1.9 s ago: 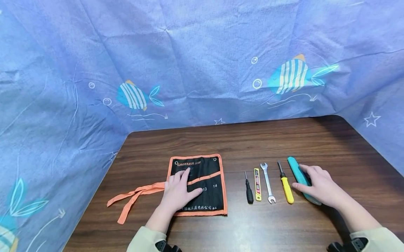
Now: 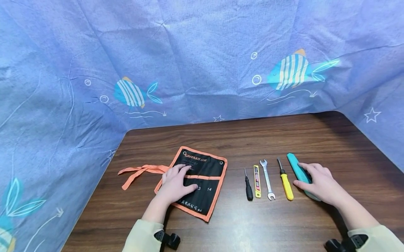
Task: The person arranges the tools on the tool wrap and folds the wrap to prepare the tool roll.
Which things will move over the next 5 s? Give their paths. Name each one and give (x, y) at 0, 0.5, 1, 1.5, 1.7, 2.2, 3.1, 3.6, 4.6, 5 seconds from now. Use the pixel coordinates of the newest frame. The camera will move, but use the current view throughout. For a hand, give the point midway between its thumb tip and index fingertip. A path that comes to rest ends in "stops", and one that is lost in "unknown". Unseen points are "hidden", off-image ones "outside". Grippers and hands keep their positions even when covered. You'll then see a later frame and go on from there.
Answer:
black tool wrap with orange trim: (193, 182) (193, 182) (194, 179) (194, 179) (194, 179) (194, 178) (195, 177) (196, 176) stops

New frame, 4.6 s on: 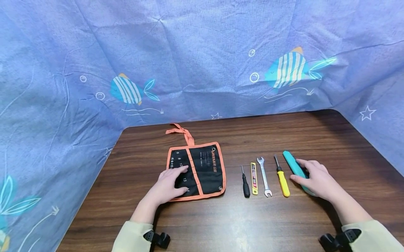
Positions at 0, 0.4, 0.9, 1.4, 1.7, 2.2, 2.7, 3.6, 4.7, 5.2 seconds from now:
teal utility knife: (298, 172) (299, 170) (300, 169) (293, 164) (284, 165) (272, 165) (259, 168) (233, 179) (221, 188) (225, 186)
left hand: (188, 179) (191, 181) (197, 185) (200, 188) (201, 191) stops
right hand: (296, 168) (298, 169) (300, 168) (292, 164) (284, 165) (271, 166) (258, 169) (232, 181) (217, 191) (225, 190)

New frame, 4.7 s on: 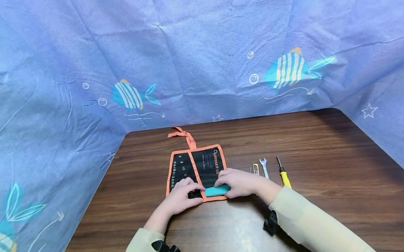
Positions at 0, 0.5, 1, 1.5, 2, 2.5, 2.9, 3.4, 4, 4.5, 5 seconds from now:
teal utility knife: (224, 190) (228, 188) (228, 189) (222, 189) (215, 190) (210, 191) stops
left hand: (205, 197) (204, 196) (205, 195) (204, 194) (205, 194) (206, 194) (207, 193) (207, 193) (204, 190) stops
right hand: (220, 193) (228, 192) (238, 189) (228, 190) (221, 192) (214, 193) (210, 194) (208, 193) (222, 188) (250, 174) (268, 174)

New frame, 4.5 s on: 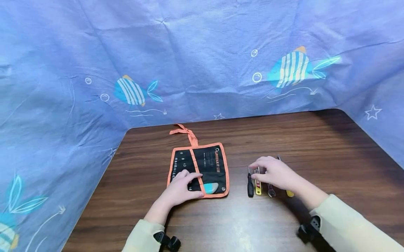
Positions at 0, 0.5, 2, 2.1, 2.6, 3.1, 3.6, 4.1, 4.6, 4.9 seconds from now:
yellow-handled screwdriver: (290, 193) (290, 193) (295, 178) (295, 178) (293, 177) (294, 177) (290, 177) (275, 175) (259, 173) (253, 173)
right hand: (251, 173) (269, 173) (293, 177) (293, 177) (295, 180) (297, 180) (294, 178) (278, 175) (259, 172) (251, 172)

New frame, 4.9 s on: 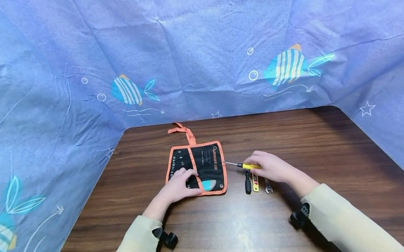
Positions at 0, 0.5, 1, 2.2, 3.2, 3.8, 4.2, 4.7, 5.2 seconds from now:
yellow-handled screwdriver: (247, 167) (232, 171) (223, 174) (216, 175) (211, 175) (212, 175) (209, 174) (205, 174) (202, 175)
right hand: (248, 169) (232, 173) (223, 176) (216, 177) (211, 177) (228, 174) (225, 174) (221, 174) (217, 174)

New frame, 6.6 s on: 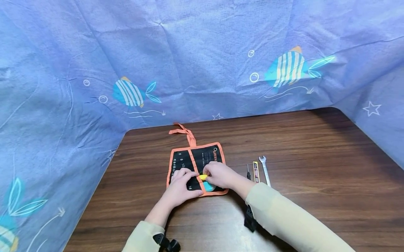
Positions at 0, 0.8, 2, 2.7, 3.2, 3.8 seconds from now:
right hand: (206, 178) (204, 177) (245, 167) (259, 172) (264, 175) (267, 182)

